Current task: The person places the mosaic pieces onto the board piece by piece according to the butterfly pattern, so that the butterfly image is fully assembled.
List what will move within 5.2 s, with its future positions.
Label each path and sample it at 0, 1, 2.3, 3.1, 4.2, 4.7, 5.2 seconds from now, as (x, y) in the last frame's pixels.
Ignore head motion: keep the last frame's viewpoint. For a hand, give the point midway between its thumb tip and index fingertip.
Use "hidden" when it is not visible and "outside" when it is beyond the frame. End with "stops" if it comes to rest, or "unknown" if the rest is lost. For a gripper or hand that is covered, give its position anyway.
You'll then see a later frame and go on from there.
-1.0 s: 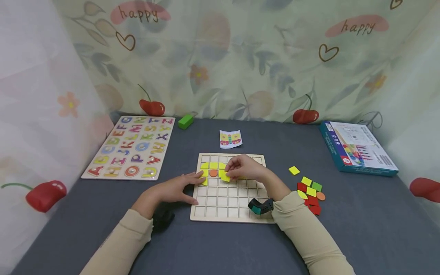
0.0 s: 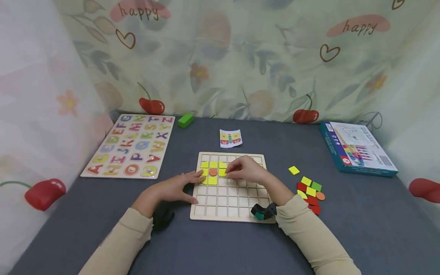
yellow square tile: (294, 170) (294, 170) (265, 167) (225, 176) (222, 181) stops
right hand: (226, 174) (291, 159) (264, 163) (226, 172) (254, 172) (294, 174) (311, 181)

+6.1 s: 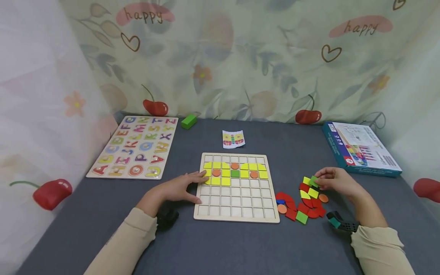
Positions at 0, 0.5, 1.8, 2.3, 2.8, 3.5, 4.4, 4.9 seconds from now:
green square tile: (314, 182) (289, 176) (235, 181) stops
yellow square tile: (307, 181) (307, 181) (307, 181) (307, 181) (307, 181) (308, 181) (286, 172) (263, 172)
right hand: (311, 177) (285, 172) (236, 176) (241, 173) (274, 171) (303, 177) (283, 168) (261, 168)

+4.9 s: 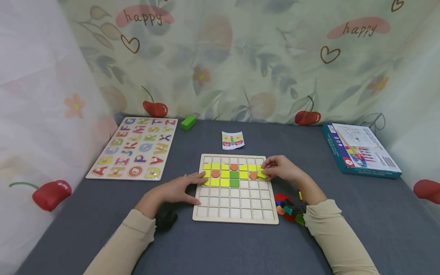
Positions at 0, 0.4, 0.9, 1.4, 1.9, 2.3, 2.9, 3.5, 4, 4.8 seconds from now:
yellow square tile: (262, 173) (248, 178) (245, 182) stops
yellow square tile: (313, 195) (313, 195) (313, 195) (313, 195) (313, 195) (312, 194) (310, 185) (262, 175) (255, 184) (254, 184)
right hand: (260, 169) (248, 174) (244, 177) (267, 171) (303, 183) (307, 192) (306, 180) (262, 171) (254, 179) (256, 180)

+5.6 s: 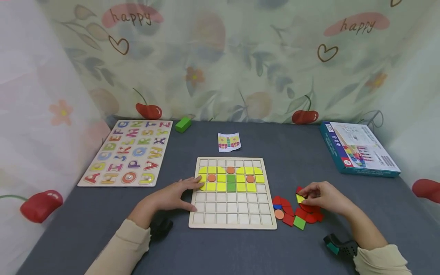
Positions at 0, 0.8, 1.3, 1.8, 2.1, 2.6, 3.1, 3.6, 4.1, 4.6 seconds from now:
yellow quarter-circle tile: (300, 199) (291, 200) (291, 200) (287, 193) (273, 188) (261, 187) stops
red quarter-circle tile: (277, 200) (277, 200) (277, 200) (277, 200) (277, 200) (277, 200) (277, 200) (277, 200) (277, 199) (272, 191)
right hand: (297, 196) (293, 198) (286, 197) (280, 188) (269, 185) (261, 183) (260, 182) (273, 193) (275, 196) (268, 187)

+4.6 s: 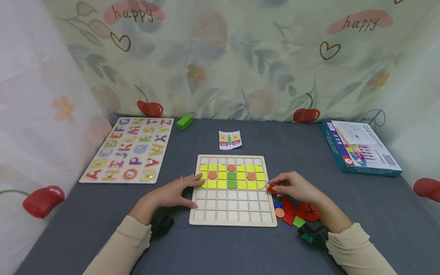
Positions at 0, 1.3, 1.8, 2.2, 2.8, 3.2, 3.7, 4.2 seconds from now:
red quarter-circle tile: (272, 189) (263, 195) stops
red square tile: hidden hidden hidden (312, 207) (314, 205) (314, 203) (289, 191) (258, 190)
right hand: (269, 185) (262, 193) (274, 191) (291, 193) (311, 201) (311, 199) (286, 187) (258, 185)

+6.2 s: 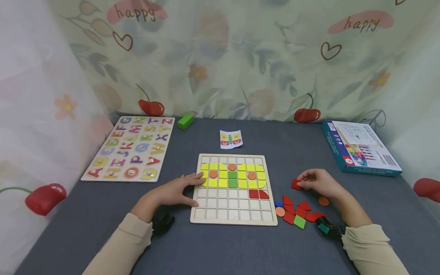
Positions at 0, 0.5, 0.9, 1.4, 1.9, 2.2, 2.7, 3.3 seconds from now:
red square tile: (297, 185) (282, 183) (262, 182) (244, 189) (244, 194) stops
right hand: (294, 180) (280, 178) (260, 178) (244, 185) (243, 189) (250, 188) (277, 196) (298, 213)

